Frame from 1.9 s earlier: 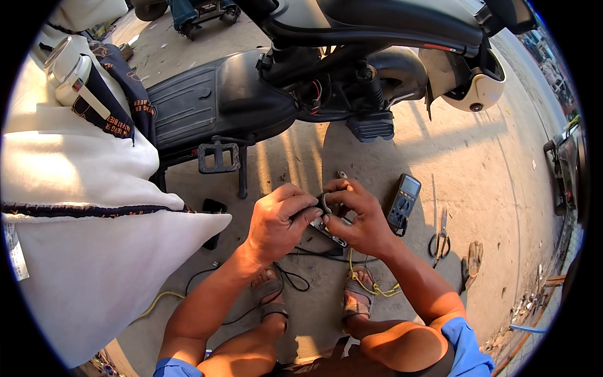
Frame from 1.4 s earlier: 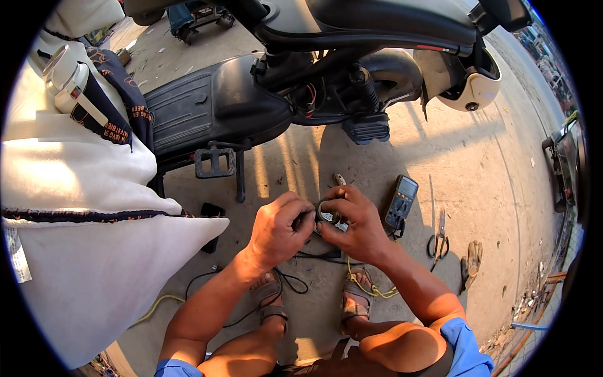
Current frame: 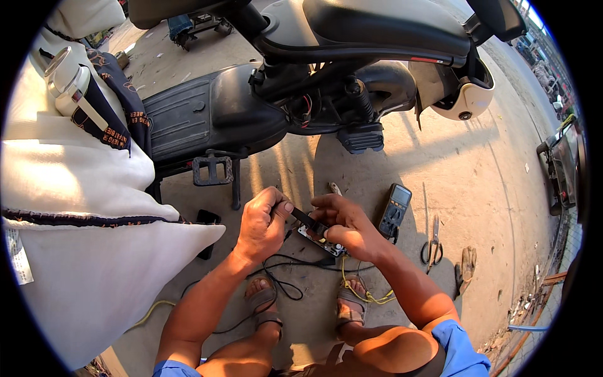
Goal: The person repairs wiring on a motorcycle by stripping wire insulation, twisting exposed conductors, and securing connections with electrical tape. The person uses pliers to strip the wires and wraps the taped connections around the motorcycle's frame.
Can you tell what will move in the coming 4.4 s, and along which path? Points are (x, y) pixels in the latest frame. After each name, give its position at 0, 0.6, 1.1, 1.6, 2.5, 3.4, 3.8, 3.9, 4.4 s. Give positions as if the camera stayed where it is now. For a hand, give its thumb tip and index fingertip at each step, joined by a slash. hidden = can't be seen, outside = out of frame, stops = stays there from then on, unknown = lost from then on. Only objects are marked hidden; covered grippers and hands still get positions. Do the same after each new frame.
black electrical tape roll: (325, 231) (330, 231) (331, 222) (333, 217) (345, 215) (316, 227) (322, 222) stops
strip of black electrical tape: (303, 218) (297, 217) (294, 210) (292, 205) (302, 204) (309, 217) (318, 221) stops
left hand: (288, 205)/(284, 209) (271, 200)/(268, 211) (262, 192)/(261, 204) (256, 184)/(256, 198) (259, 188)/(263, 196) (307, 199)/(327, 200) (316, 215)/(319, 219) (321, 225)/(319, 220) (317, 227)/(313, 224)
right hand: (327, 233)/(312, 205) (328, 226)/(316, 216) (331, 226)/(323, 225) (336, 217)/(328, 219) (345, 210)/(337, 216) (322, 227)/(323, 232) (327, 225)/(331, 232) stops

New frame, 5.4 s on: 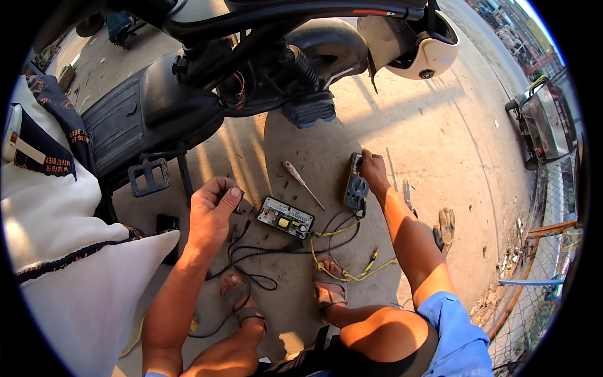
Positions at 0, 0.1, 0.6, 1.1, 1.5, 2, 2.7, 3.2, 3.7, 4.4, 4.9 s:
strip of black electrical tape: (241, 204) (241, 202) (242, 197) (244, 160) (238, 148) (253, 121) (249, 121) (250, 123) (247, 122) (252, 123) (242, 114)
digital multimeter: (356, 183) (355, 182) (360, 174) (346, 147) stops
left hand: (237, 189)/(237, 192) (235, 189)/(235, 192) (238, 179)/(240, 183) (230, 145)/(247, 155) (227, 136)/(248, 142) (228, 115)/(226, 104) (229, 110)/(228, 103) (227, 108)/(227, 101) (228, 107)/(226, 99) (231, 106)/(231, 101) (236, 114)/(238, 106)
right hand: (360, 150)/(356, 164) (358, 152)/(357, 166) (351, 167)/(360, 172) (255, 173)/(256, 151) (241, 162)/(243, 150) (260, 115)/(258, 118) (248, 106)/(243, 107) (238, 107)/(235, 104) (235, 106)/(230, 103) (241, 108)/(238, 109) (239, 102)/(242, 111)

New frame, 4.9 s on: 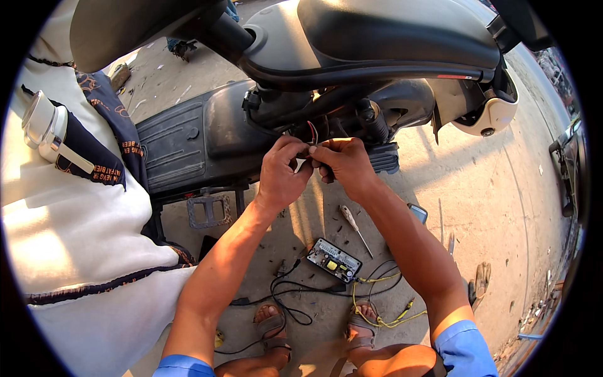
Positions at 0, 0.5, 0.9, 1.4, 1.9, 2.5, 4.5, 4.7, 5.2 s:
strip of black electrical tape: (313, 160) (308, 152) (304, 151) (294, 147) (310, 153) (304, 146) (290, 150) stops
red and black wire bundle: (312, 135) (311, 135) (310, 133) (310, 133) (313, 133) (310, 132) (301, 136) (299, 139) (297, 139)
left hand: (306, 158)/(309, 150) (296, 137)/(301, 150) (299, 136)/(299, 147) (284, 134)/(280, 130) (307, 157)/(307, 146) (297, 143)/(299, 139) (285, 135)/(293, 133) stops
right hand: (312, 148)/(313, 157) (322, 141)/(315, 147) (306, 141)/(308, 153) (310, 142)/(310, 155) (315, 140)/(317, 157) (306, 153)/(305, 153) (306, 148)/(312, 135) (302, 147)/(307, 127) (299, 146)/(309, 127)

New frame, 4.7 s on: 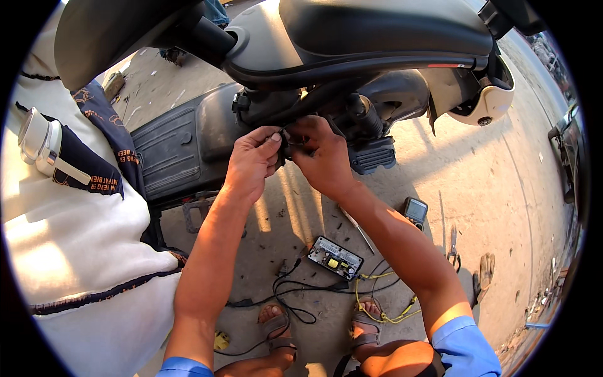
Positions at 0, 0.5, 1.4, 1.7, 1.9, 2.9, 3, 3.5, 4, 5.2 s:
strip of black electrical tape: (285, 148) (284, 148) (297, 162) (300, 163) (303, 167) (303, 154) (302, 153) (305, 160) (308, 172) (309, 171)
left hand: (278, 134)/(285, 133) (279, 136)/(286, 134) (286, 136)/(292, 138) (288, 135)/(292, 138) (290, 136)/(294, 139) (294, 138)/(294, 144) (294, 139)/(294, 145) (295, 142)/(295, 145) (304, 169)/(303, 172) (306, 173)/(308, 177)
right hand: (296, 146)/(300, 125) (293, 145)/(302, 125) (304, 166)/(300, 168) (302, 180)/(309, 183) (308, 186)/(316, 189) (309, 165)/(309, 151) (307, 160)/(308, 150) (309, 160)/(311, 157) (313, 167)/(314, 167) (314, 169)/(318, 177)

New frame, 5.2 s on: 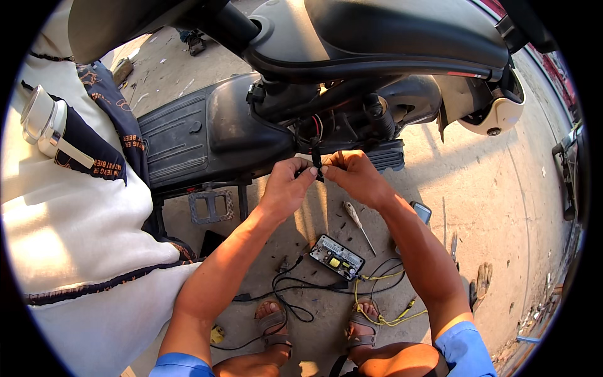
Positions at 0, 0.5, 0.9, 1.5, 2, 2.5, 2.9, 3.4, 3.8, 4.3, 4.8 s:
strip of black electrical tape: (318, 168) (318, 169) (317, 170) (317, 171) (313, 171) (305, 152) (303, 143) (313, 147) (308, 145) (307, 148) (308, 160)
left hand: (316, 169)/(318, 174) (315, 169)/(315, 173) (314, 171)/(316, 175) (314, 171)/(316, 177) (310, 171)/(313, 177) (297, 144)/(305, 149) (293, 133)/(307, 139) (305, 150)/(309, 141) (301, 142)/(305, 135) (301, 141)/(301, 137) (305, 154)/(299, 146)
right hand: (324, 167)/(328, 175) (324, 170)/(328, 175) (323, 168)/(325, 178) (322, 174)/(323, 178) (316, 145)/(317, 157) (321, 145)/(317, 151) (322, 143)/(316, 149) (321, 137)/(319, 156) (319, 132)/(317, 145) (307, 156)/(310, 155) (307, 166)/(311, 176)

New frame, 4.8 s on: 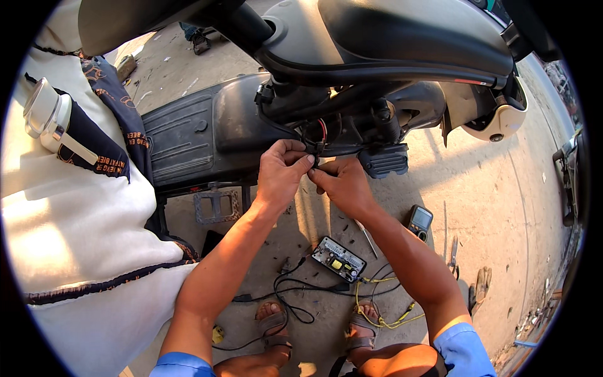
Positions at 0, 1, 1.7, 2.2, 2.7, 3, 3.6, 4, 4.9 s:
strip of black electrical tape: (314, 162) (313, 146) (315, 147) (322, 148) (318, 148) (313, 153) (315, 158) (314, 164) (320, 150)
left hand: (311, 156)/(305, 148) (303, 137)/(301, 136) (306, 139)/(304, 143) (315, 152)/(318, 143) (311, 148)/(313, 142) (307, 149)/(303, 148) (312, 155)/(312, 160) (310, 157)/(312, 167) (311, 152)/(316, 147)
right hand: (313, 168)/(316, 178) (324, 147)/(325, 162) (325, 145)/(326, 161) (327, 142)/(327, 159) (318, 153)/(315, 156) (315, 162)/(315, 167) (325, 144)/(326, 158) stops

